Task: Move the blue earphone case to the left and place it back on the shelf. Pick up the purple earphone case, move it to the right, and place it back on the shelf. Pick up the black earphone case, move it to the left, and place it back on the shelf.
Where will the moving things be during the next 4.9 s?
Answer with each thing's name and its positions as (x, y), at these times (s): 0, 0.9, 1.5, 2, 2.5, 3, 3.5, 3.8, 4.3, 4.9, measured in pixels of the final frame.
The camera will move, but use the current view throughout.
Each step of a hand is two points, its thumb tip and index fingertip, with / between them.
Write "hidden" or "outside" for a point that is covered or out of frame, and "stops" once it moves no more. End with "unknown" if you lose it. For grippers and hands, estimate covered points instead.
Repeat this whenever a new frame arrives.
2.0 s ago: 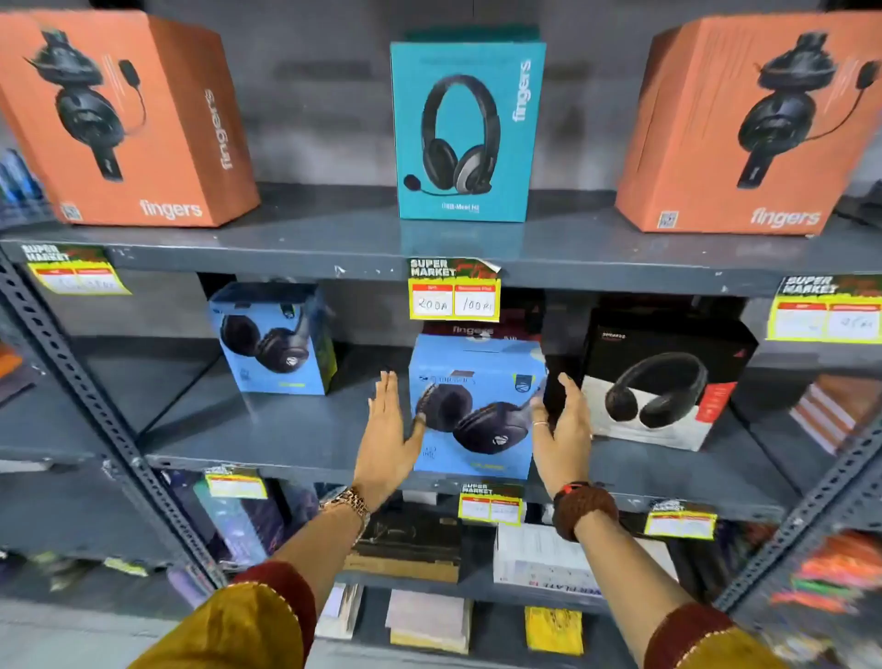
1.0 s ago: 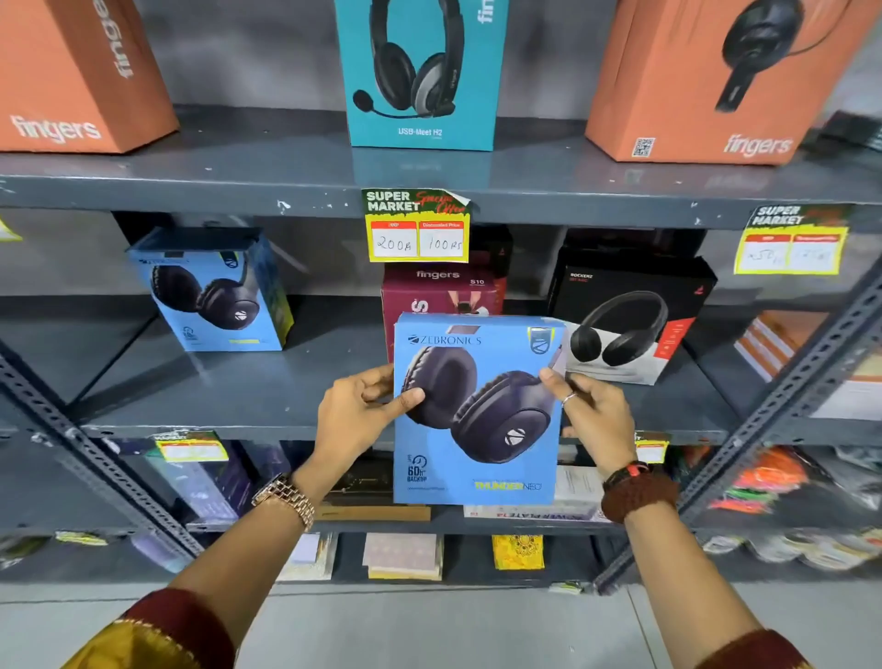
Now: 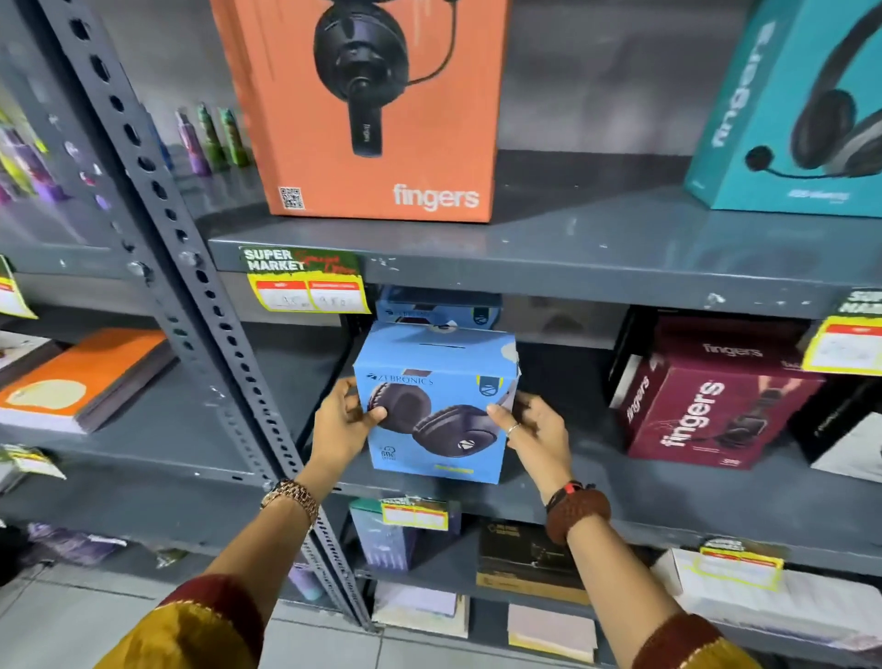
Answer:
blue Zebronics headphone box: (437, 407) (408, 400) stops
purple Fingers headphone box: (710, 400) (710, 400) (719, 410) (723, 438) (643, 436) (578, 400) (561, 407) stops
black and white Rockerz headphone box: (850, 428) (850, 428) (850, 428) (850, 428) (850, 428) (850, 428) (850, 428) (850, 428) (874, 418) outside
left hand: (377, 413)/(364, 389) (498, 472)/(497, 461) (665, 412)/(640, 377) (650, 442)/(649, 393) (573, 457)/(572, 403) (537, 459)/(528, 405) (642, 490)/(634, 459) (823, 471)/(808, 442) outside/(858, 398) outside
right hand: (488, 409)/(497, 398) (667, 488)/(666, 475) (778, 422)/(782, 400) (800, 444)/(800, 409) (704, 444)/(711, 406) (620, 444)/(630, 399) (800, 488)/(806, 459) outside outside outside

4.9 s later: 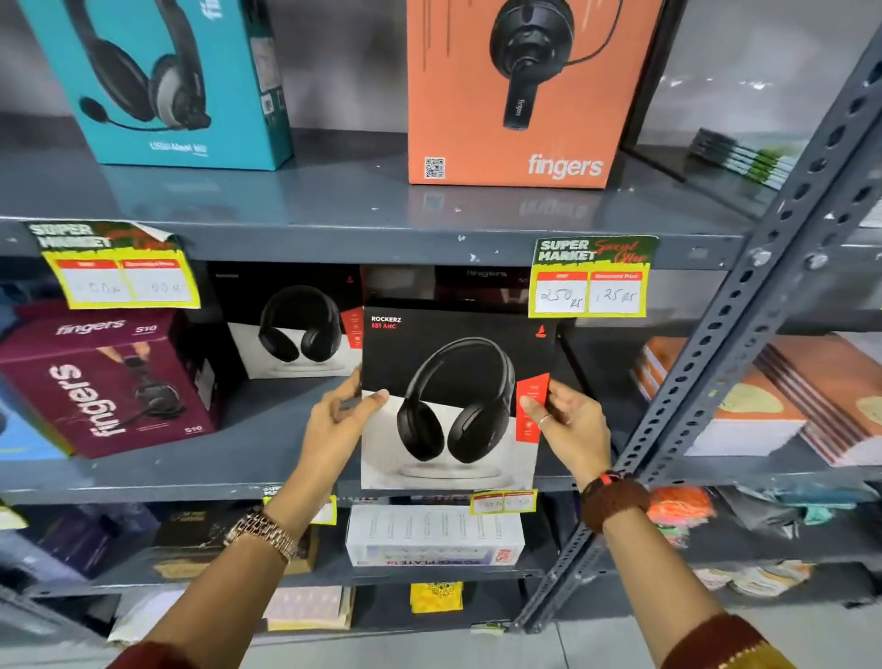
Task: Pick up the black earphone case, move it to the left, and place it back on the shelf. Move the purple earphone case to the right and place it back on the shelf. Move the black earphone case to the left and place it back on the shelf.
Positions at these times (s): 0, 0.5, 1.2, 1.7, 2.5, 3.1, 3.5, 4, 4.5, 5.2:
purple Fingers headphone box: (117, 383) (117, 383) (117, 383) (127, 376) (318, 471) (484, 382) (486, 380) (512, 378) stops
black and white Rockerz headphone box: (455, 400) (311, 372) (271, 368) stops
left hand: (382, 394)/(367, 363) (236, 392)/(224, 359) (94, 445)/(97, 419) outside/(9, 380) (176, 525)/(231, 499) (443, 361)/(441, 364) (435, 366)/(414, 366) (184, 399)/(182, 396) (142, 367)/(186, 373) (36, 420)/(76, 420)
right hand: (520, 400)/(520, 386) (368, 389)/(384, 363) (250, 470)/(273, 447) (93, 396)/(173, 339) (369, 504)/(385, 431) (543, 411)/(561, 362) (548, 402)/(575, 352) (389, 402)/(402, 348) (303, 412)/(351, 361) (225, 463)/(279, 414)

